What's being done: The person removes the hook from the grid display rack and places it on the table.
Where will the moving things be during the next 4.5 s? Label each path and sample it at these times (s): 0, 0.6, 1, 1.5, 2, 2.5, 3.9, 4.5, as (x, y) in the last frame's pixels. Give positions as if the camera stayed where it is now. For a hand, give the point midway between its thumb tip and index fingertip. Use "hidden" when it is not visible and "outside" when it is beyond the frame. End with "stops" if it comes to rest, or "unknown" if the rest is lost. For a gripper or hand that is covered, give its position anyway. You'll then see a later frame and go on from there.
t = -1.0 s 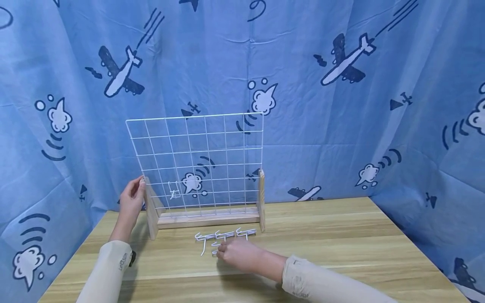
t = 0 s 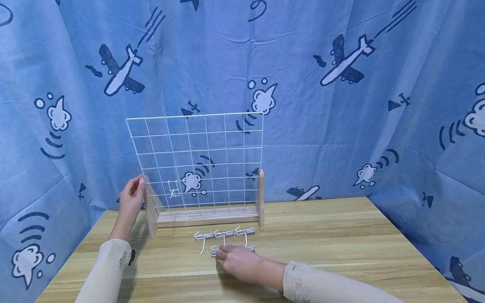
white metal hook: (217, 252) (217, 253) (216, 253) (216, 255) (223, 259) stops
right hand: (231, 261) (229, 265) (228, 267) (226, 262) (212, 244) (194, 230) (181, 195) (181, 194)

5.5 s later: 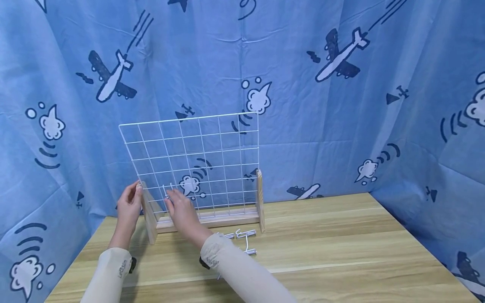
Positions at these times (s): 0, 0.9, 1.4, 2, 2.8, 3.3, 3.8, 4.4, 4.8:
white metal hook: (168, 194) (168, 190) (171, 191) (173, 194) (181, 203) (190, 212) (190, 227) (187, 241) (189, 245)
right hand: (175, 195) (176, 190) (179, 191) (182, 194) (191, 206) (200, 216) (202, 231) (198, 248) (198, 252)

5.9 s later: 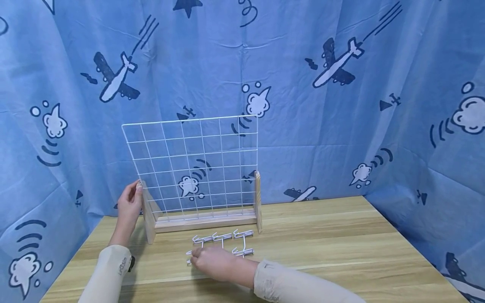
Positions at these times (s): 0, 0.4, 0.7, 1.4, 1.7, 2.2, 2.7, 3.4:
right hand: (206, 261) (206, 264) (204, 268) (201, 277) (202, 275) (204, 274) (195, 273) (206, 259)

